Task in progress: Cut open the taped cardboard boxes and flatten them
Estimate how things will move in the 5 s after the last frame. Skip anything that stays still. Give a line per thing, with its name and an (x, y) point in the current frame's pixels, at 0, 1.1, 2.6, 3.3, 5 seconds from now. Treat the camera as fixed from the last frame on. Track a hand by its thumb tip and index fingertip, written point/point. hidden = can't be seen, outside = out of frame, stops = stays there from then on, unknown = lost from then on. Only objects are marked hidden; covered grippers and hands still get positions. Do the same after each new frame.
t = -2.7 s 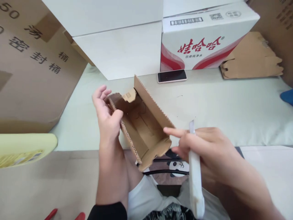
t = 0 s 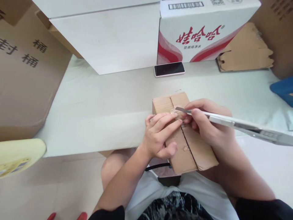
white utility knife: (233, 124) (224, 134) (221, 125) (222, 125) hidden
left hand: (175, 144)/(183, 122) (171, 141)/(178, 127) (171, 143)/(179, 128) (172, 143)/(180, 127) (169, 140)/(176, 128)
right hand: (187, 111)/(184, 113) (183, 113)/(182, 115) (177, 112)/(179, 116) (178, 115)/(182, 121) unknown

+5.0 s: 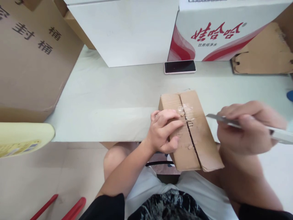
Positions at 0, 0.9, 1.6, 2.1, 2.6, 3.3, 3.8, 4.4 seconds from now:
small brown cardboard box: (190, 130) (168, 99) (161, 96) (155, 99) (156, 107) (160, 98) (156, 96) (162, 93)
white utility knife: hidden (209, 131) (207, 126) (221, 110) (213, 117) (208, 111) (200, 112) (211, 111)
left hand: (175, 137)/(184, 126) (162, 118)/(159, 100) (154, 120)/(154, 110) (164, 126)/(160, 114) (148, 128)/(147, 103) (149, 117)/(143, 97) (148, 113)/(141, 94) (152, 115)/(145, 98)

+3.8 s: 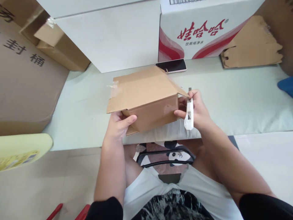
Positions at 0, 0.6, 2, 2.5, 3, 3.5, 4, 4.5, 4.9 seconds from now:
small brown cardboard box: (146, 98) (151, 95) (167, 142) (150, 120) (154, 120) (134, 102) (127, 98) (139, 94) (155, 81)
white utility knife: (190, 110) (200, 108) (242, 116) (226, 114) (211, 111) (189, 99) (190, 103) (188, 101) (187, 99)
left hand: (138, 115)/(132, 97) (143, 117)/(137, 101) unknown
right hand: (173, 113)/(189, 100) (181, 102)/(194, 97) (219, 118)/(202, 106) (204, 115)/(199, 103) (181, 104)/(197, 99) (190, 103)/(193, 97) (195, 102)/(195, 94) (183, 97)/(176, 102) (186, 95)/(184, 97)

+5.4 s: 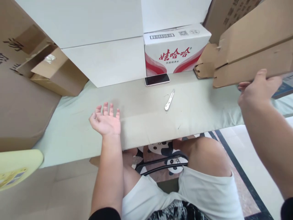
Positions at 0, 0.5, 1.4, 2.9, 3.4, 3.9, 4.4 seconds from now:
small brown cardboard box: (254, 49) (213, 62) stops
white utility knife: (170, 100) (170, 100) (164, 100) (160, 98) (163, 107) (178, 110) (207, 115)
small brown box with clear tape: (56, 70) (56, 70) (56, 70) (59, 76) (114, 129) (159, 128) (160, 121)
left hand: (92, 112)/(100, 107) (94, 111)/(102, 106) (143, 116)/(140, 121) (54, 83)/(47, 77) (82, 145)/(87, 142) (133, 142)/(137, 139) (161, 134)/(158, 109)

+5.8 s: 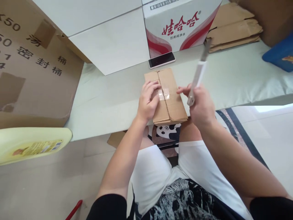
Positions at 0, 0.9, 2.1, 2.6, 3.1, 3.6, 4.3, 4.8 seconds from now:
white utility knife: (200, 72) (211, 94) (197, 93) (191, 93) (190, 93) (190, 93) (188, 92) (181, 93)
left hand: (158, 95)/(162, 88) (161, 98)/(165, 90) (158, 100)/(159, 88) (158, 100)/(159, 88) (164, 95)/(161, 91) (162, 98)/(164, 96) (159, 101)/(164, 96) (157, 101)/(163, 96)
right hand: (188, 87)/(180, 90) (193, 104)/(196, 88) (175, 90)/(172, 88) (172, 92)/(168, 92) (172, 91)/(168, 92) (172, 91)/(168, 92) (171, 92)/(167, 93) (169, 96)/(163, 95)

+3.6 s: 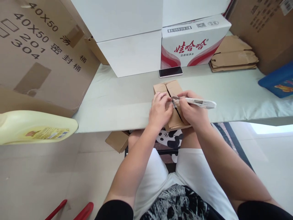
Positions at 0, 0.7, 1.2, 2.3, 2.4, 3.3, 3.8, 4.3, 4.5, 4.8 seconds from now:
white utility knife: (196, 102) (195, 101) (188, 101) (192, 103) (195, 103) (195, 104) (192, 104) (195, 103) (197, 103) (197, 105)
left hand: (170, 104)/(172, 102) (167, 106)/(171, 102) stops
right hand: (181, 99)/(177, 99) (180, 99)/(176, 99) (177, 103)/(172, 101) (179, 102)/(174, 102) (180, 102)/(176, 103) (180, 104)/(179, 104) (178, 105)/(178, 105) (179, 106)/(180, 108) (180, 106)/(183, 108) (184, 97)/(186, 96)

